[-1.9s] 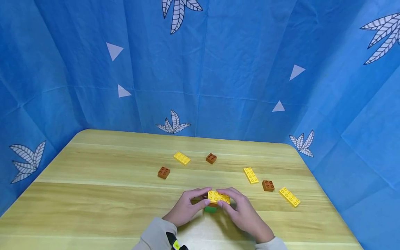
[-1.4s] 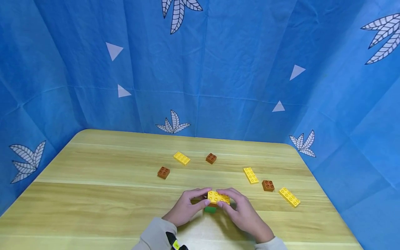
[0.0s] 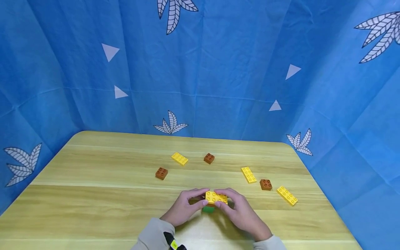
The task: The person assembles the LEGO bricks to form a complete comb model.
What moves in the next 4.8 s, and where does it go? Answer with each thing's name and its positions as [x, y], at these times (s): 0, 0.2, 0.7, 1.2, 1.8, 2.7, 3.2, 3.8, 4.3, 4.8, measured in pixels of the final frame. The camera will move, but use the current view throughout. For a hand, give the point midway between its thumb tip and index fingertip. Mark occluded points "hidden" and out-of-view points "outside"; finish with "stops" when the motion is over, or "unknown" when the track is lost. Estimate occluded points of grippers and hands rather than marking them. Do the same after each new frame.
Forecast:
right hand: [215, 196] [215, 195] [216, 195] [221, 194] [237, 187] [255, 181] [261, 182] [266, 183] stops

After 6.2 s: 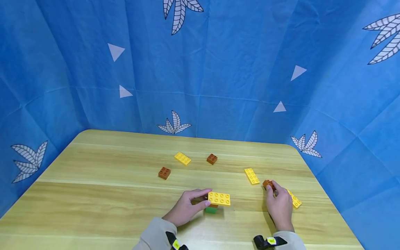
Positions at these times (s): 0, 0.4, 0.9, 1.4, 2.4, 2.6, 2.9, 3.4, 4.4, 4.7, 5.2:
brown 2x2 LEGO brick: [269, 185] [267, 183] [265, 181] [261, 180] [249, 179] [248, 179] [244, 180] [240, 180] [230, 182] [227, 183] [224, 185]
right hand: [271, 182] [270, 180] [268, 179] [264, 178] [252, 177] [250, 178] [246, 178] [241, 179] [232, 182] [229, 182] [226, 184]

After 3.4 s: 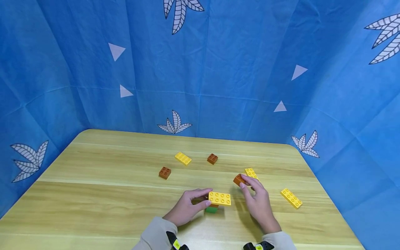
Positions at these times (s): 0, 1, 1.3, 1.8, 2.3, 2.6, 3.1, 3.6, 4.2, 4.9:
brown 2x2 LEGO brick: [240, 180] [231, 182] [228, 183] [225, 184] [222, 186] [220, 187] [219, 188] [218, 190] [216, 192] [214, 194]
right hand: [242, 179] [232, 182] [230, 182] [227, 183] [223, 185] [222, 186] [221, 188] [219, 189] [218, 191] [217, 193]

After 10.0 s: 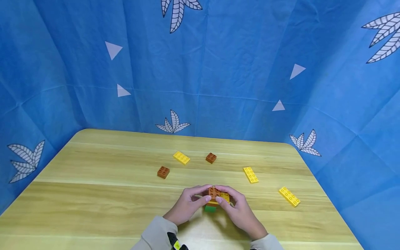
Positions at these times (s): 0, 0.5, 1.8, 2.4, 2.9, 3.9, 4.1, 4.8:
right hand: [217, 191] [219, 190] [257, 181] [270, 182] [282, 185] [290, 194] stops

